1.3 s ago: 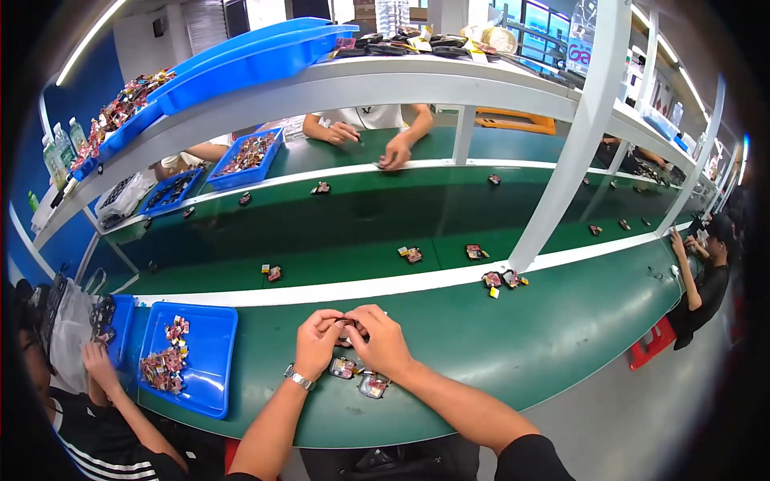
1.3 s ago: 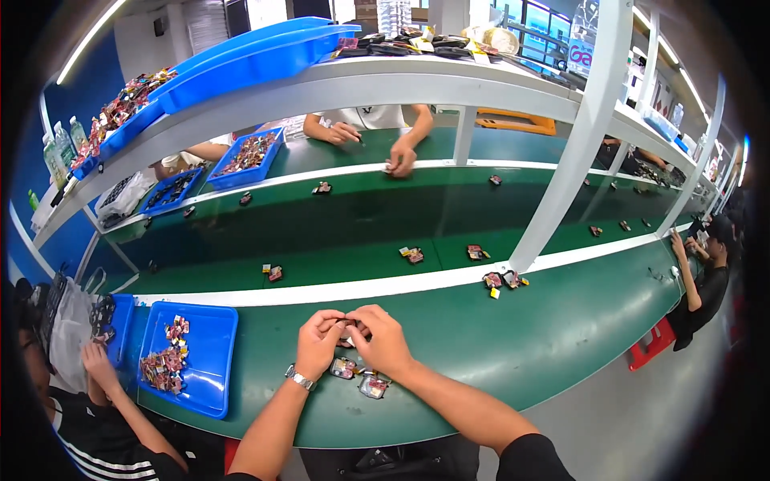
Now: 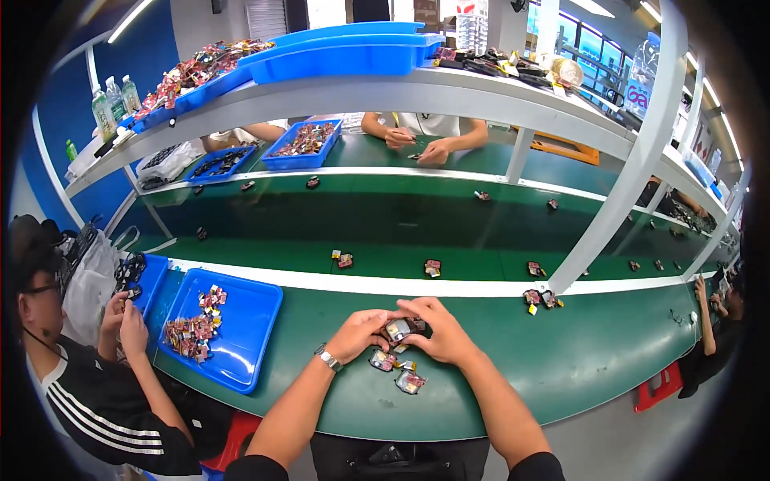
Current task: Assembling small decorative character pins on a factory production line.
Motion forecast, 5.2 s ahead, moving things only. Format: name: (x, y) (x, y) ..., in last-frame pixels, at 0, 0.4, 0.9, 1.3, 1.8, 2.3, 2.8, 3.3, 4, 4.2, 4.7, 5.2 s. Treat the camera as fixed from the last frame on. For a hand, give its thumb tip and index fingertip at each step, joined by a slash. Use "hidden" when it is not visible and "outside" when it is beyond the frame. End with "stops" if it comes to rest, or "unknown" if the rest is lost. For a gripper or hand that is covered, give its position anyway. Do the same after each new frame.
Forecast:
left hand: (385, 314)/(402, 318) (388, 322)/(398, 311) (389, 329)/(397, 311) (388, 328)/(396, 315) (387, 323)/(392, 312) stops
right hand: (408, 343)/(401, 304) (409, 339)/(401, 321) (402, 328)/(403, 323) (401, 338)/(400, 331) (397, 330)/(394, 324) (396, 331)/(391, 324) (392, 332)/(388, 322) (399, 321)/(399, 315) (398, 327)/(397, 318) stops

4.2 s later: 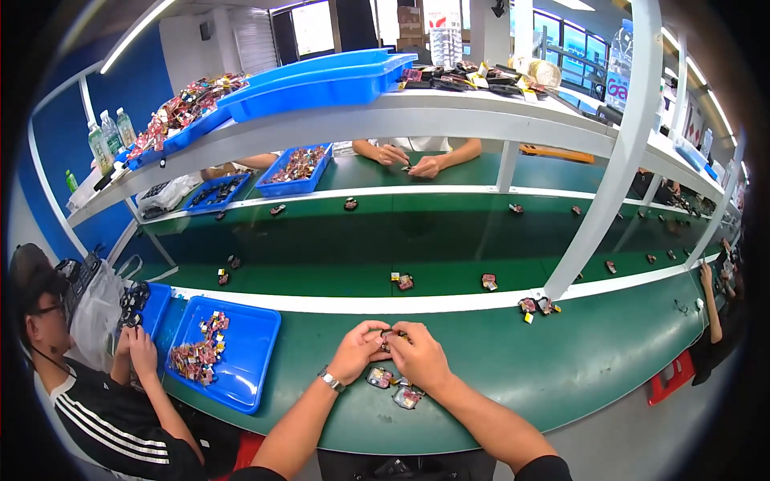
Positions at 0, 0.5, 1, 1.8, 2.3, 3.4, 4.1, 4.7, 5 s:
small black shell with red insert: (389, 339) (391, 337) (390, 338) (446, 279) hidden (492, 281) stops
small black shell with red insert: (405, 283) (405, 283) (405, 283) (405, 283) (430, 280) (367, 352) (375, 353) (384, 354) (387, 354)
right hand: (394, 345)/(393, 339) (395, 342)/(396, 338) (392, 343)/(392, 337) (443, 280)/(449, 273) (431, 286)/(446, 267) (396, 346)/(389, 323) (393, 351)/(391, 344) (393, 348)/(394, 344) (390, 354)/(388, 347)

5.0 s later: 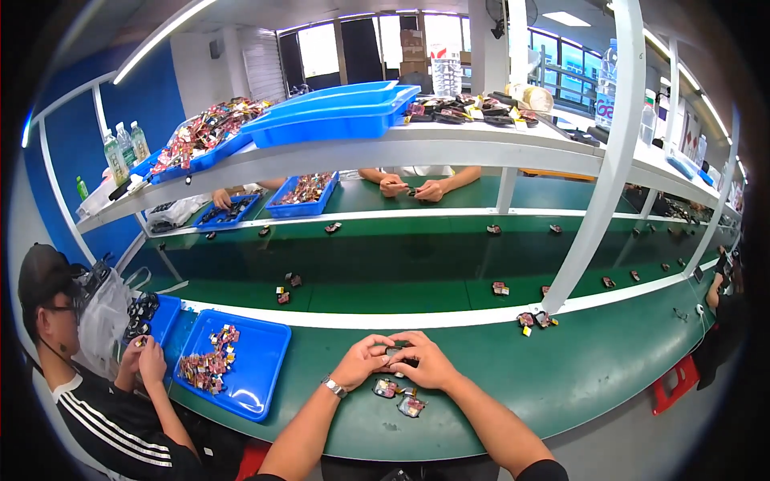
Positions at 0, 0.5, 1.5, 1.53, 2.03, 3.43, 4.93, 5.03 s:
small black shell with red insert: (395, 354) (393, 351) (391, 349) (392, 350) (391, 347) (387, 344) hidden (451, 292)
small black shell with red insert: (294, 280) (294, 280) (294, 280) (294, 280) (294, 280) (294, 280) (316, 312) (300, 336)
left hand: (386, 358)/(391, 344) (383, 351)/(389, 341) (382, 351)/(385, 342) (382, 351)/(385, 342) (379, 349)/(384, 340) (378, 346)/(384, 337) (364, 328)/(369, 328) (365, 325)/(376, 328)
right hand: (395, 367)/(393, 360) (393, 360)/(390, 354) (389, 360)/(385, 349) (390, 359)/(387, 349) (387, 357)/(384, 347) (389, 356)/(388, 345) (388, 310)/(388, 281) (400, 338)/(393, 302)

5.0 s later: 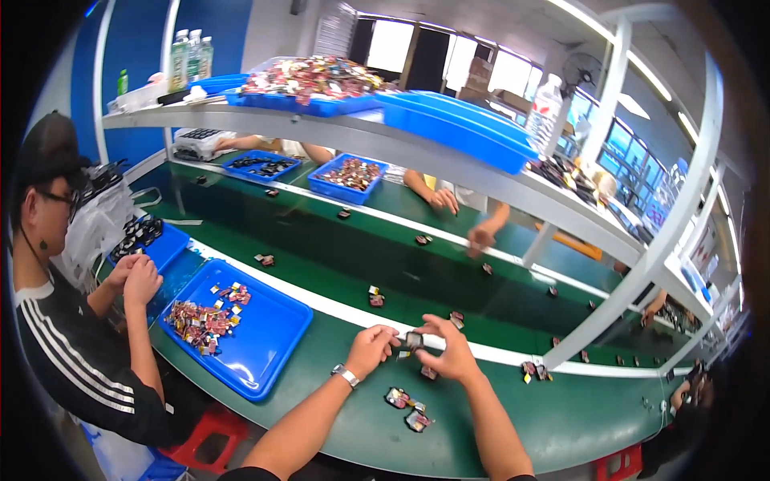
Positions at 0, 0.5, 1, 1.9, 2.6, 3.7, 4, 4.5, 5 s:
small black shell with red insert: (413, 342) (475, 366) (488, 361) (503, 367) (506, 361) (506, 359) (500, 361) (507, 361) (510, 357)
left hand: (389, 331)/(396, 336) (402, 361)/(411, 357) (404, 367)/(413, 355) (401, 363)/(411, 357) (398, 362)/(405, 354) stops
right hand: (421, 354)/(427, 318) (420, 380)/(414, 360) (414, 374)/(415, 369) (410, 374)/(409, 369) (407, 372)/(406, 363) (409, 370)/(407, 360) (415, 366)/(416, 358) (411, 368)/(413, 360) (405, 368)/(411, 356)

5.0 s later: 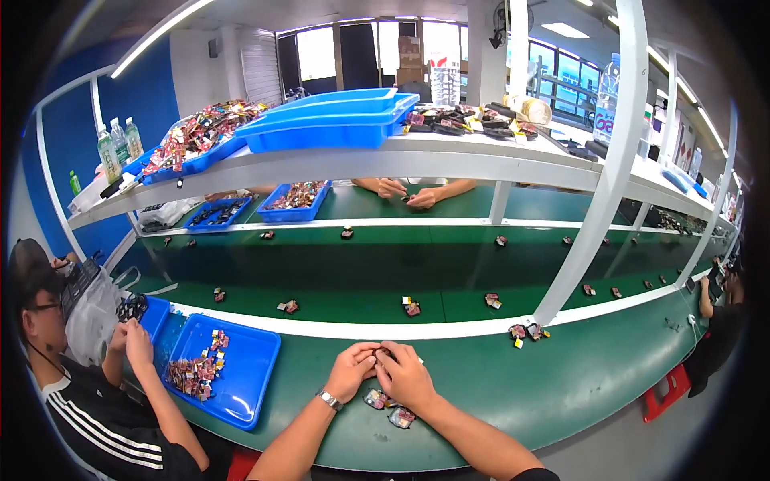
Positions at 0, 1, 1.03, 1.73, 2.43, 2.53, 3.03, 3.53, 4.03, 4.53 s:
small black shell with red insert: (380, 354) (450, 314) stops
small black shell with red insert: (413, 309) (420, 314) (415, 319) (374, 367) (380, 367) (381, 367) (380, 369) (388, 367) (389, 367) (397, 362)
right hand: (380, 367)/(380, 355) (420, 319)/(429, 299) (418, 323)/(426, 301) (390, 367)/(387, 357) (391, 371)/(391, 365) (391, 372)/(391, 366) (389, 371)/(389, 367) (389, 371)/(387, 364) (387, 370)/(384, 362) (384, 371)/(379, 360)

